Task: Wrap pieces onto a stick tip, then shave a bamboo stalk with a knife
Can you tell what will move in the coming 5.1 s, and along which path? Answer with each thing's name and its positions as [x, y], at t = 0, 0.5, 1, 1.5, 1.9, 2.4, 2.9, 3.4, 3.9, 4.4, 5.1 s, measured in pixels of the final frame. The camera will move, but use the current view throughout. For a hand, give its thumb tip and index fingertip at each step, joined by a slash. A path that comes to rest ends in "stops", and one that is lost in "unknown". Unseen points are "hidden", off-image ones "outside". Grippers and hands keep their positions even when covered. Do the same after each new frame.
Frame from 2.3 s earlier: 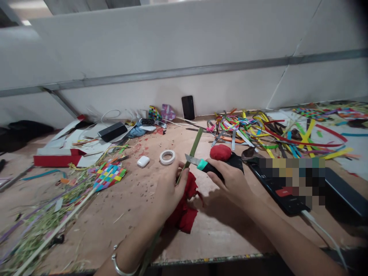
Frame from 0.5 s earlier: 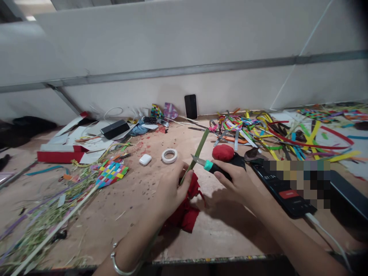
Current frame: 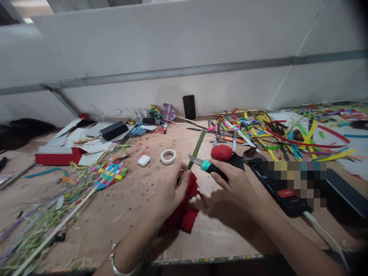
black and green utility knife: [211, 168] [209, 167] [208, 169] [211, 167] [212, 168] [213, 167] [213, 171] [215, 170] [216, 172] [216, 171] [218, 163]
left hand: [189, 173]/[188, 175] [190, 172]/[188, 174] [189, 171]/[187, 175] [193, 173]/[192, 176] [190, 172]/[189, 175] [192, 170]/[189, 175] [192, 168]/[192, 173] [191, 171]/[194, 173] [192, 171]/[196, 173] [192, 170]/[195, 174] [192, 170]/[195, 177]
right hand: [212, 174]/[208, 163] [210, 174]/[207, 162] [207, 175]/[204, 164] [212, 173]/[208, 162] [213, 174]/[208, 163] [214, 173]/[209, 163] [214, 176]/[209, 166] [216, 176]/[210, 164] [217, 178]/[210, 166] [217, 177]/[211, 165] [218, 169]/[216, 158]

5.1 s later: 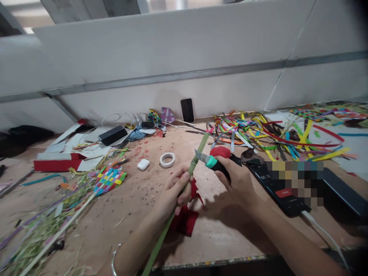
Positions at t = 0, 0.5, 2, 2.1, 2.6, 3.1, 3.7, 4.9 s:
green bamboo stalk: [177, 204] [181, 197] [178, 199] [178, 200] [177, 202] [176, 202] [176, 205] [172, 205]
black and green utility knife: [216, 165] [243, 144] [204, 173] [205, 174] [205, 175] [207, 172] [208, 176] [208, 172]
left hand: [190, 173]/[193, 180] [192, 173]/[193, 178] [192, 170]/[186, 174] [192, 170]/[186, 174] [193, 170]/[185, 176] [190, 170]/[184, 178] [195, 172]/[188, 178] [191, 169]/[188, 175]
right hand: [216, 172]/[214, 160] [240, 146]/[238, 140] [204, 179]/[205, 177] [204, 179]/[205, 178] [204, 180]/[205, 178] [204, 177]/[206, 175] [206, 181]/[208, 178] [205, 178]/[208, 173]

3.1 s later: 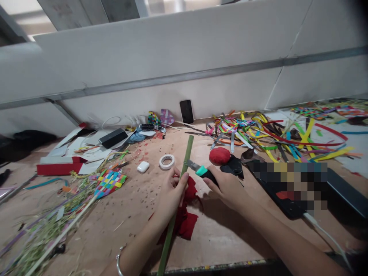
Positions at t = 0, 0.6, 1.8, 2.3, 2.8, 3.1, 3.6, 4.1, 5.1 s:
green bamboo stalk: [175, 205] [175, 209] [171, 208] [171, 204] [170, 207] [170, 207] [170, 204] [168, 203] [170, 208]
left hand: [189, 172]/[183, 180] [193, 174]/[187, 181] [190, 172]/[187, 177] [190, 173]/[192, 174] [191, 176]/[193, 174] [192, 177]/[192, 177] [192, 177]/[191, 173] [191, 176]/[190, 173] [195, 178]/[194, 177]

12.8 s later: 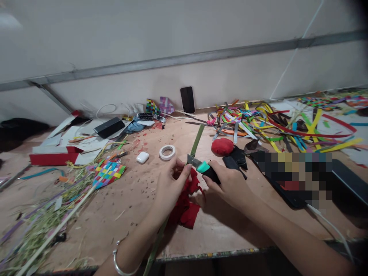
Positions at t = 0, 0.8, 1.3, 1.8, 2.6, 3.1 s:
black and green utility knife: [208, 170] [207, 172] [209, 172] [205, 174] [219, 152] [207, 165]
left hand: [193, 166]/[188, 172] [193, 168]/[189, 174] [193, 167]/[186, 177] [193, 167]/[185, 176] [183, 162]/[175, 173] [191, 166]/[183, 173]
right hand: [205, 176]/[208, 172] [203, 179]/[206, 174] [205, 178]/[209, 174] [201, 179]/[205, 176] [214, 156]/[217, 153] [203, 169]/[205, 163]

